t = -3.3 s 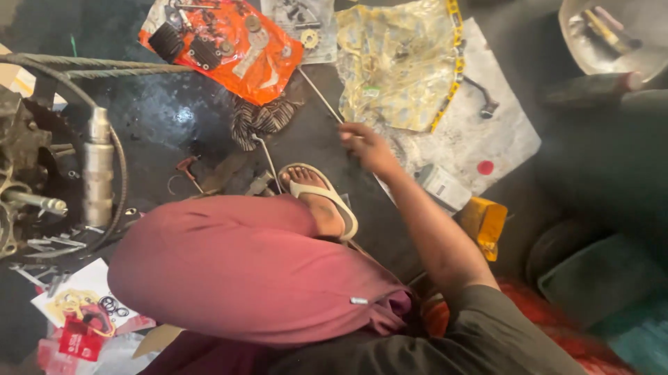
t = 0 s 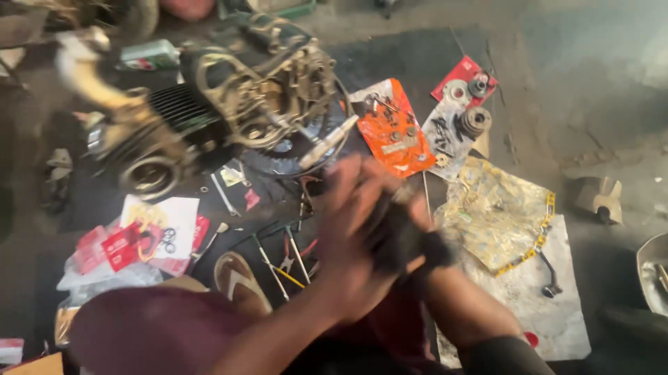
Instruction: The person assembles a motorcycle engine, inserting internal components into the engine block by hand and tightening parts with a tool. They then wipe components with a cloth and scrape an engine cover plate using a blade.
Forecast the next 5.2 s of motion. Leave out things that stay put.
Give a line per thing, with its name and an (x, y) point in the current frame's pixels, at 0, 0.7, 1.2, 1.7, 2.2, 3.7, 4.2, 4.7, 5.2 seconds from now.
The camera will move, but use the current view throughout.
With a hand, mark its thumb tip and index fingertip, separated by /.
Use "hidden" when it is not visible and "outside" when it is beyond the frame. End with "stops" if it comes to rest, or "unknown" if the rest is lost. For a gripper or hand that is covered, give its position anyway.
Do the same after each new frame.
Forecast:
square metal engine cover plate: hidden (328, 282) (294, 297) (266, 309) outside outside outside outside outside
black wiping cloth: (395, 237) (107, 302) (194, 355) outside outside stops
left hand: (413, 253)/(380, 196) (118, 257)/(58, 248) (300, 301)/(284, 251) outside outside outside outside outside outside
right hand: (413, 203)/(377, 170) (359, 274)/(318, 233) (332, 264)/(310, 215) (275, 286)/(257, 281) outside/(185, 373) (271, 300)/(272, 282) (323, 289)/(326, 263) (312, 312)/(314, 297) (239, 208)/(234, 195)

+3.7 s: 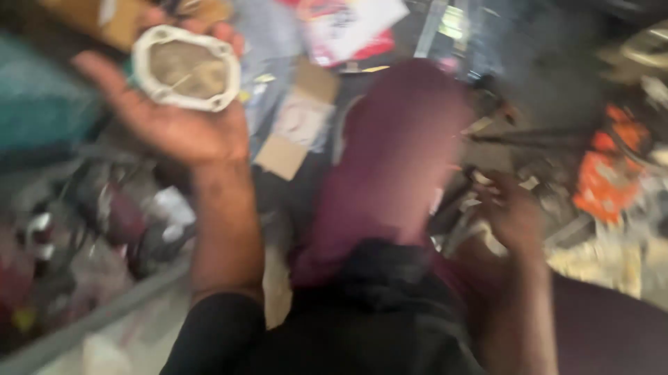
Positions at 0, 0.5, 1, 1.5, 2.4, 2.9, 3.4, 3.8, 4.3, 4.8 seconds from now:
square metal engine cover plate: (186, 69) (207, 107) (330, 43) (312, 11) (347, 13) (391, 42) (455, 66) (475, 100) (462, 111) (468, 102)
long black and orange hacksaw blade: hidden hidden hidden outside (492, 16) (434, 106) (631, 243) outside outside (667, 259)
left hand: (84, 77)/(163, 41) (147, 95)/(192, 79) outside outside outside outside outside/(499, 9) (455, 33)/(497, 43) (438, 60)/(470, 71) (434, 54)/(468, 60)
right hand: (481, 191)/(486, 174) (566, 246)/(584, 227) (602, 278)/(621, 271) (468, 55)/(476, 37) (489, 38)/(481, 46) (441, 181)/(435, 169) (493, 267)/(490, 253) (543, 179)/(576, 169) (497, 161)/(514, 154) (507, 153)/(524, 146)

